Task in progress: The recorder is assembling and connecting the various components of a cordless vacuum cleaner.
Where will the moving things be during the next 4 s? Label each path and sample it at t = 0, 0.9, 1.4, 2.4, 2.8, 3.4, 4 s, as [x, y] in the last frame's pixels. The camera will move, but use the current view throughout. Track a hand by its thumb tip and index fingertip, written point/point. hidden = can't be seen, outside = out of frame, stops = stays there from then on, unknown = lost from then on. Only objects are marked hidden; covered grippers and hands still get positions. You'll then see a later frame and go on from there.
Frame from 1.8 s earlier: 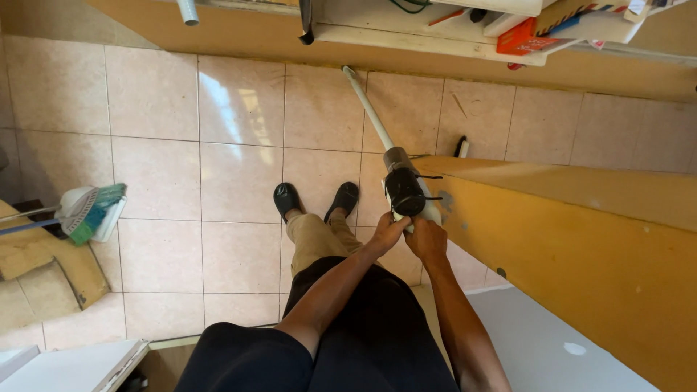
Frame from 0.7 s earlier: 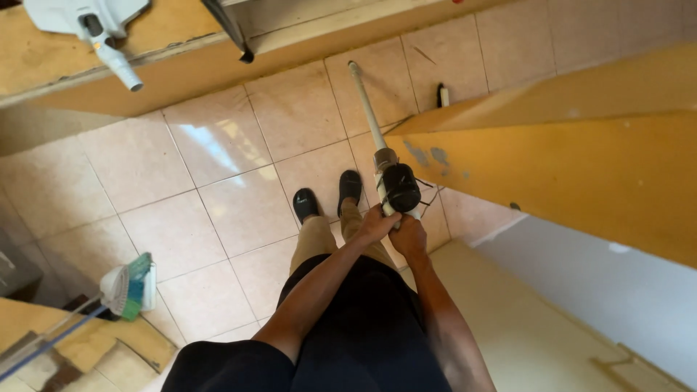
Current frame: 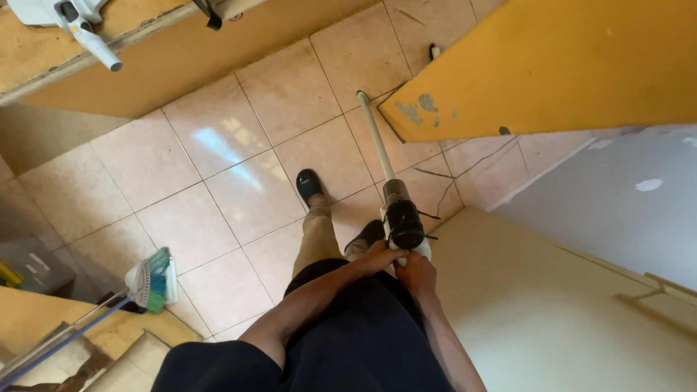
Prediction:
white stick vacuum cleaner with black cylinder attached: [395, 193] [405, 184] [405, 179] [420, 167] [408, 161] [417, 147] [427, 132]
left hand: [407, 252]/[403, 254] [412, 239]/[409, 245] [411, 234]/[412, 232] [430, 213]/[424, 219] [431, 216]/[411, 202] [436, 205]/[420, 188] [448, 190]/[430, 174]
right hand: [395, 260]/[405, 259] [404, 250]/[409, 243] [404, 244]/[413, 243] [419, 224]/[423, 221] [411, 207]/[403, 212] [419, 196]/[413, 201] [427, 183]/[421, 185]

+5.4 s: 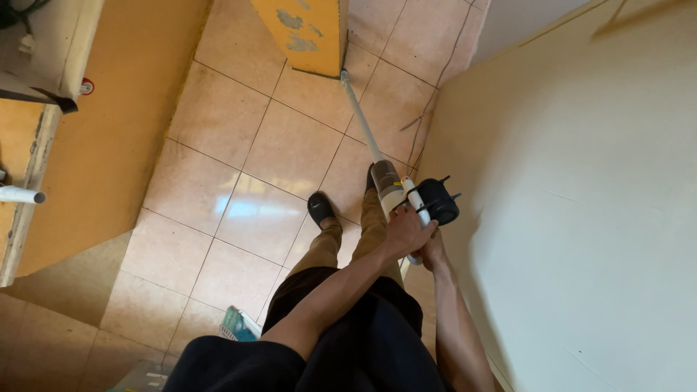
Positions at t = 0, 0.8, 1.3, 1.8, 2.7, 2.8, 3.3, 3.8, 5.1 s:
white stick vacuum cleaner with black cylinder attached: [386, 177] [372, 218] [365, 222] [418, 240] [514, 63] [514, 41] outside outside outside
long-handled broom with black bristles: hidden hidden hidden hidden hidden hidden [418, 36] [418, 36] [391, 22]
left hand: [437, 224]/[411, 214] [393, 267]/[391, 243] [383, 270]/[382, 270] [435, 300]/[436, 294] [552, 101]/[534, 114] [565, 65]/[543, 85] outside outside [422, 49]/[422, 55]
right hand: [417, 224]/[412, 230] [389, 277]/[393, 266] [378, 287]/[387, 280] [435, 320]/[443, 314] [534, 116]/[537, 114] [545, 82]/[544, 84] outside outside outside

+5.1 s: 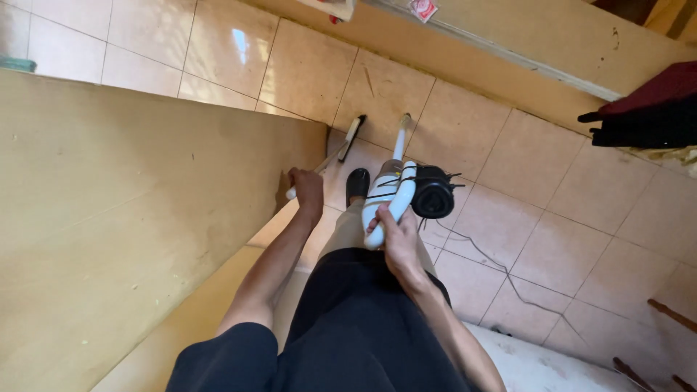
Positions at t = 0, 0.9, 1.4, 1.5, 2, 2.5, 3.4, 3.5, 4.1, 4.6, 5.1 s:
white stick vacuum cleaner with black cylinder attached: [390, 176] [517, 148] [537, 177] [533, 179] [519, 189] [501, 198] [508, 212] [508, 210] [519, 262] [492, 313] [390, 245]
long-handled broom with black bristles: [351, 138] [425, 124] [464, 125] [465, 118] [463, 108] [461, 125] [462, 131] [451, 134] stops
left hand: [305, 182]/[303, 183] [421, 99]/[415, 97] [474, 90]/[469, 84] [481, 77]/[478, 73] [470, 61]/[470, 60] [475, 72]/[479, 82] [490, 75]/[509, 67] [491, 106]/[510, 93] [500, 280]/[484, 282] [494, 321]/[501, 343] [401, 256]/[416, 269]
right hand: [381, 204]/[380, 209] [535, 189]/[534, 188] [539, 234]/[539, 233] [530, 249]/[532, 245] [489, 274]/[493, 270] [455, 278]/[461, 275] [457, 290]/[464, 287] [458, 291]/[465, 287] [496, 341]/[499, 336] [508, 380]/[510, 382] [420, 299]/[409, 311]

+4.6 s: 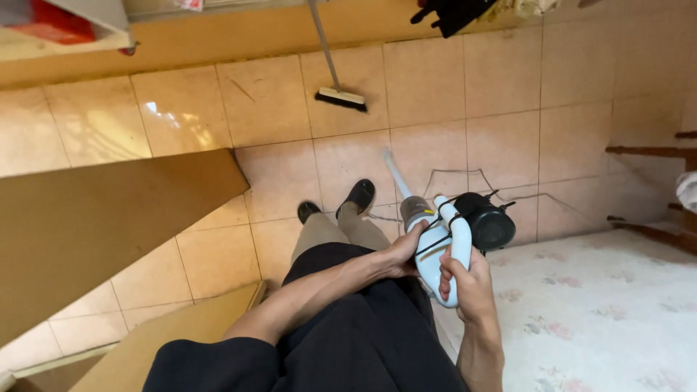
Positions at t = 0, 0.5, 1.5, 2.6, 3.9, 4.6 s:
white stick vacuum cleaner with black cylinder attached: [416, 211] [301, 198] [313, 193] [375, 195] [313, 196] [307, 206]
left hand: [427, 221]/[446, 238] [324, 206]/[346, 212] [339, 198]/[335, 202] [413, 206]/[419, 214] [344, 197]/[355, 206] [344, 202]/[353, 211]
right hand: [443, 258]/[446, 259] [333, 225]/[333, 243] [339, 235]/[348, 231] [407, 238]/[412, 244] [356, 225]/[359, 230] [360, 226]/[363, 234]

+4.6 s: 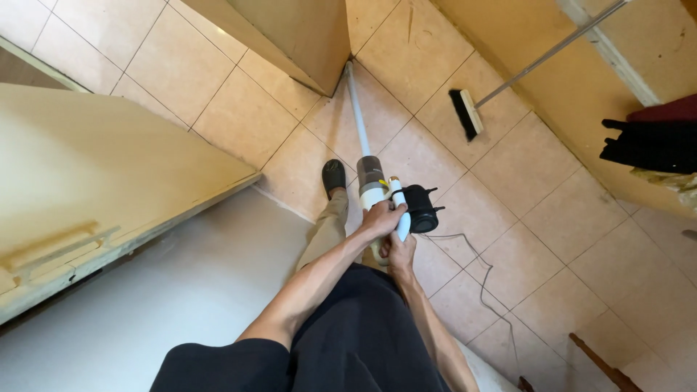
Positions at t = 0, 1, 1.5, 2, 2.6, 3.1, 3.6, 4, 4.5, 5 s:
white stick vacuum cleaner with black cylinder attached: [370, 174] [372, 182] [376, 199] [389, 208] [419, 200] [431, 175] [422, 146] [447, 168] [450, 176] [425, 148]
left hand: [405, 203]/[398, 213] [411, 212]/[402, 224] [418, 231]/[409, 243] [434, 239]/[425, 250] [432, 229]/[441, 235] [431, 203]/[444, 197] [420, 176]/[436, 176] [448, 196]/[463, 195] [459, 211]/[473, 207] [432, 174]/[446, 174]
right hand: [393, 229]/[390, 236] [396, 233]/[394, 243] [403, 253]/[402, 263] [420, 260]/[419, 270] [448, 265]/[448, 258] [466, 241]/[467, 226] [455, 205]/[457, 193] [481, 227]/[488, 223] [488, 242]/[491, 231] [462, 206]/[467, 198]

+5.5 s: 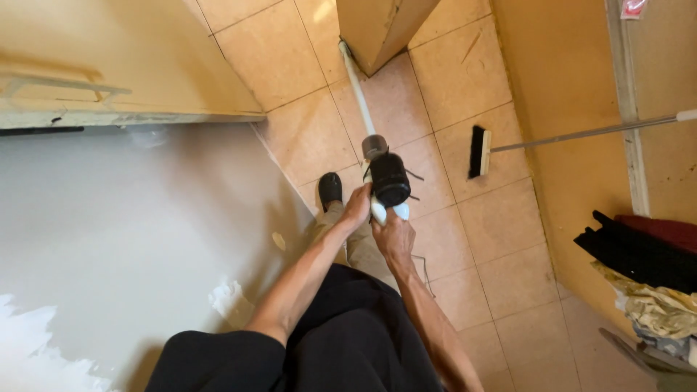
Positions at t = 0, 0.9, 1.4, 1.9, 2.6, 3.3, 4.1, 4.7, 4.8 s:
white stick vacuum cleaner with black cylinder attached: [376, 149] [392, 207] [404, 193] [381, 198] [423, 180] [523, 126] [564, 90] [599, 46] [604, 33]
left hand: [369, 186]/[381, 194] [392, 240]/[402, 252] [410, 224]/[409, 236] [378, 230]/[376, 240] [424, 212]/[418, 224] [515, 161]/[497, 177] [559, 133]/[549, 151] [587, 90]/[600, 93] [593, 78]/[605, 85]
right hand: [374, 219]/[384, 212] [393, 278]/[401, 273] [397, 258]/[400, 259] [371, 272]/[373, 271] [412, 246]/[416, 245] [511, 179]/[512, 184] [575, 162]/[576, 158] [653, 102]/[647, 89] [664, 89]/[656, 76]

